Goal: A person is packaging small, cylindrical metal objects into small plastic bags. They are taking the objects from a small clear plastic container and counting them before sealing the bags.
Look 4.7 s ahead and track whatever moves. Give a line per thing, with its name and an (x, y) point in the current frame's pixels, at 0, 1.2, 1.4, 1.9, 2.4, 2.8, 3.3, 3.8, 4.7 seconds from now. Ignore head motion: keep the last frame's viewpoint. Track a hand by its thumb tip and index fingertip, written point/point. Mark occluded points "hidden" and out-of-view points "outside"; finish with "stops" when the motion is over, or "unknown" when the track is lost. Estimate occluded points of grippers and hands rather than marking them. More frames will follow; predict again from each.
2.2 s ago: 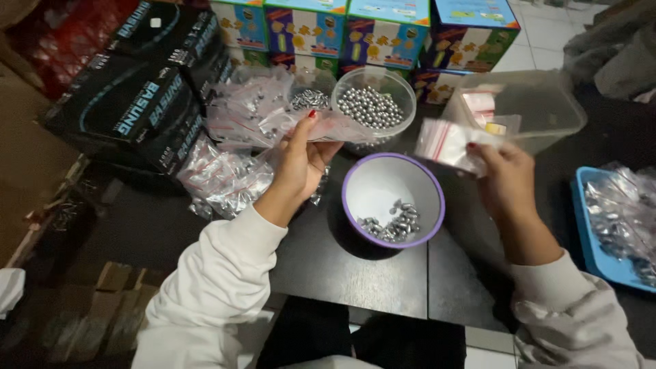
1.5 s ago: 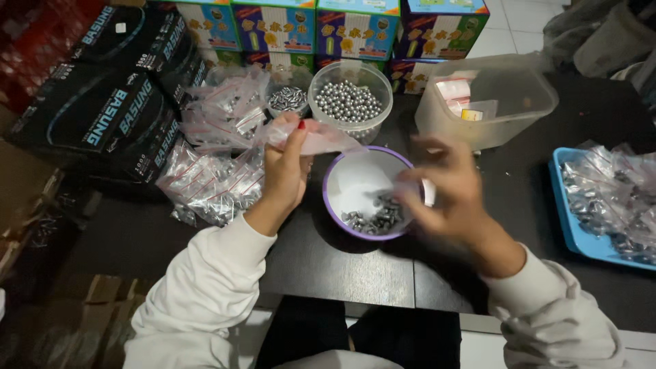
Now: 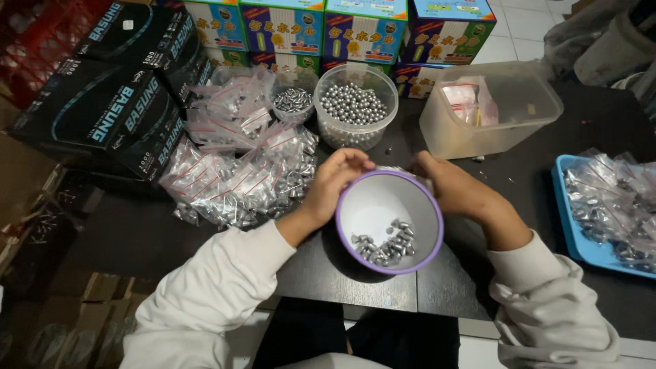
stack of small zip bags: (385, 169) (355, 169) (353, 169) (347, 173) (346, 166) (348, 167) (339, 161) stops
clear plastic outer wrapper: (404, 172) (376, 168) (376, 168) (376, 168) (376, 168) (376, 168) (376, 168) hidden hidden
white bowl with purple rim: (390, 222) (396, 229) (396, 229) (396, 229) (396, 229) (397, 225) (403, 206) stops
small clear zip bag with red stripe: hidden hidden hidden hidden hidden hidden (340, 144) (370, 166) (374, 171)
left hand: (356, 171)/(368, 157) (337, 193)/(341, 177) (333, 195)/(335, 179) (339, 200)/(332, 182) (348, 191)/(336, 182) (347, 181)/(339, 177) (327, 137)/(330, 146) (367, 166)/(369, 159) (367, 173)/(371, 169)
right hand: (412, 206)/(410, 169) (403, 169)/(408, 160) (400, 168)/(406, 162) (385, 154)/(385, 143) (402, 144)/(397, 134) (374, 263)/(383, 271) (389, 197)/(380, 191) (369, 181)/(369, 173) (376, 175)/(379, 179)

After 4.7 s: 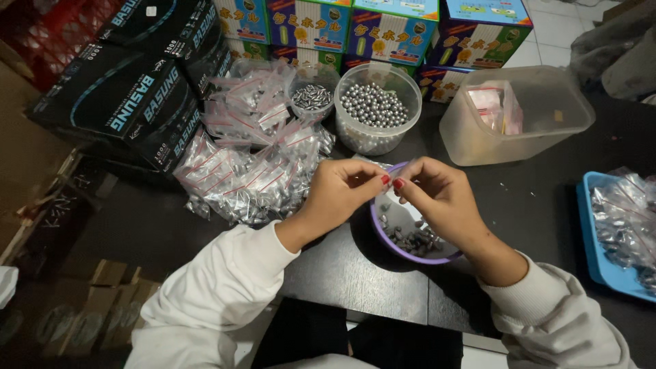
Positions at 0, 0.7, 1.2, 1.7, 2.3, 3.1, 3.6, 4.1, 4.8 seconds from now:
small clear zip bag with red stripe: (394, 177) (402, 170) (394, 164) (394, 210) (399, 206) (385, 192) (371, 184) (372, 181) (364, 181)
left hand: (386, 178)/(391, 175) (390, 186)/(395, 182) (386, 188)/(379, 194) (402, 219)/(412, 185) (407, 223)/(408, 180) (370, 179)/(409, 179) (356, 165)/(400, 167) (353, 157)/(401, 161) (351, 164)/(400, 162)
right hand: (395, 181)/(398, 185) (396, 185)/(402, 180) (390, 187)/(391, 189) (398, 199)/(402, 205) (408, 197)/(405, 200) (410, 245)/(409, 216) (394, 247)/(380, 225) (396, 246)/(382, 221) (398, 246)/(391, 230)

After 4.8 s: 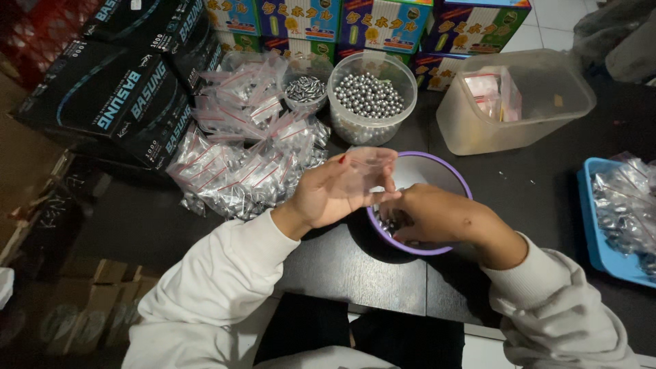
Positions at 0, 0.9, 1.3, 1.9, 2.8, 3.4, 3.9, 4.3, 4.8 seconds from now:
small clear zip bag with red stripe: (360, 174) (361, 173) (364, 173) (384, 189) (375, 178) (362, 166) (362, 173) (364, 170) (378, 164)
left hand: (345, 157)/(396, 154) (345, 146)/(399, 153) (342, 152)/(397, 155) (400, 210)/(408, 167) (392, 193)/(391, 148) (341, 132)/(386, 141) (355, 147)/(390, 139) (343, 145)/(387, 137) (378, 175)/(387, 137)
right hand: (397, 238)/(390, 222) (390, 237)/(395, 223) (399, 230)/(393, 225) (407, 178)/(401, 175) (419, 171)/(415, 165) (389, 230)/(385, 221) (399, 238)/(389, 227) (399, 234)/(390, 222) (412, 221)/(401, 219)

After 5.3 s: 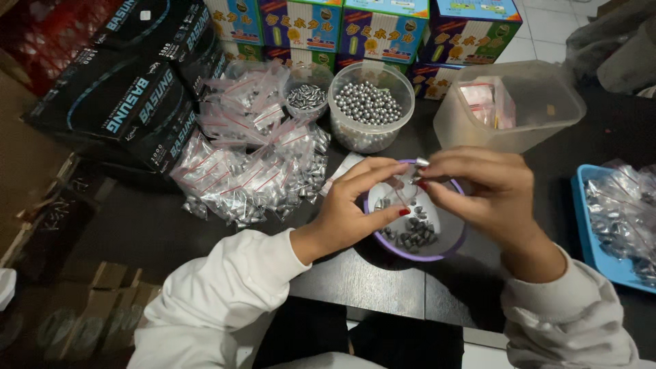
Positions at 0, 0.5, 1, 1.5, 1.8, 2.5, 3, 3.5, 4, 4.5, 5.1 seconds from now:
small clear zip bag with red stripe: (402, 189) (399, 185) (397, 189) (394, 193) (404, 188) (400, 183) (399, 194) (401, 207) (362, 191) (366, 183) (392, 154)
small cylindrical metal piece: (422, 162) (419, 163) (413, 177) hidden hidden hidden hidden hidden hidden hidden hidden
left hand: (405, 209)/(406, 166) (401, 201)/(398, 160) (402, 201)/(397, 162) (400, 207)/(403, 159) (403, 209)/(409, 180) (383, 191)/(399, 163) (404, 217)/(410, 190) (394, 207)/(419, 185) (374, 176)/(378, 158) (345, 152)/(384, 145) (362, 108)/(425, 127)
right hand: (419, 184)/(425, 177) (415, 180)/(414, 176) (414, 189)/(411, 191) (406, 194)/(405, 189) (412, 183)/(413, 181) (419, 172)/(420, 176) (413, 183)/(411, 183) (398, 191)/(390, 190) (393, 212)/(387, 197) (402, 212)/(398, 206) (404, 217)/(399, 213)

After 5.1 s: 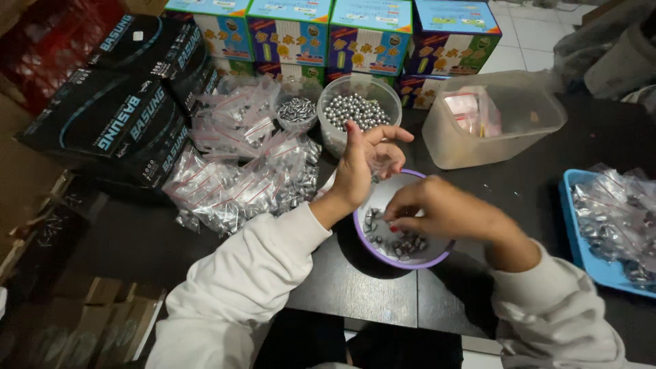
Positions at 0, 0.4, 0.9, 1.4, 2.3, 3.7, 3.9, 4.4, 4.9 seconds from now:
small clear zip bag with red stripe: (380, 165) (402, 171) (384, 164) (383, 166) (395, 168) (410, 142) (419, 134) (404, 146) (397, 147)
left hand: (349, 121)/(411, 137) (391, 134)/(432, 149) (360, 119)/(406, 132) (361, 121)/(409, 136) (381, 133)/(422, 145) (406, 186)/(402, 134) (399, 169)/(395, 138) (395, 164)/(398, 147) (396, 172)/(396, 160)
right hand: (393, 227)/(389, 223) (410, 164)/(414, 153) (382, 230)/(373, 214) (393, 235)/(383, 220) (409, 173)/(410, 162) (405, 166)/(399, 168) (410, 161)/(403, 165) stops

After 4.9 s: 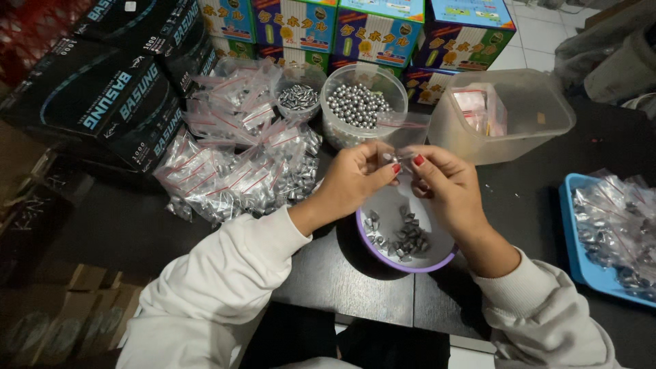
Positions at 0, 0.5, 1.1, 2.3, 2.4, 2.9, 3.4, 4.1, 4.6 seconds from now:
small clear zip bag with red stripe: (402, 141) (375, 114) (392, 134) (405, 155) (410, 159) (405, 182) stops
left hand: (400, 168)/(400, 155) (382, 140)/(383, 135) (390, 148)/(392, 133) (395, 159)/(405, 150) (403, 168)/(413, 157) (402, 171)/(402, 161) (398, 171)/(395, 169) (394, 172)/(395, 171) (393, 176)/(390, 179)
right hand: (416, 157)/(404, 157) (408, 157)/(399, 164) (383, 238)/(382, 240) (432, 153)/(449, 134) (419, 157)/(435, 128) (412, 173)/(412, 175) (410, 173)/(410, 173) (409, 175)/(412, 171) (407, 179)/(410, 177)

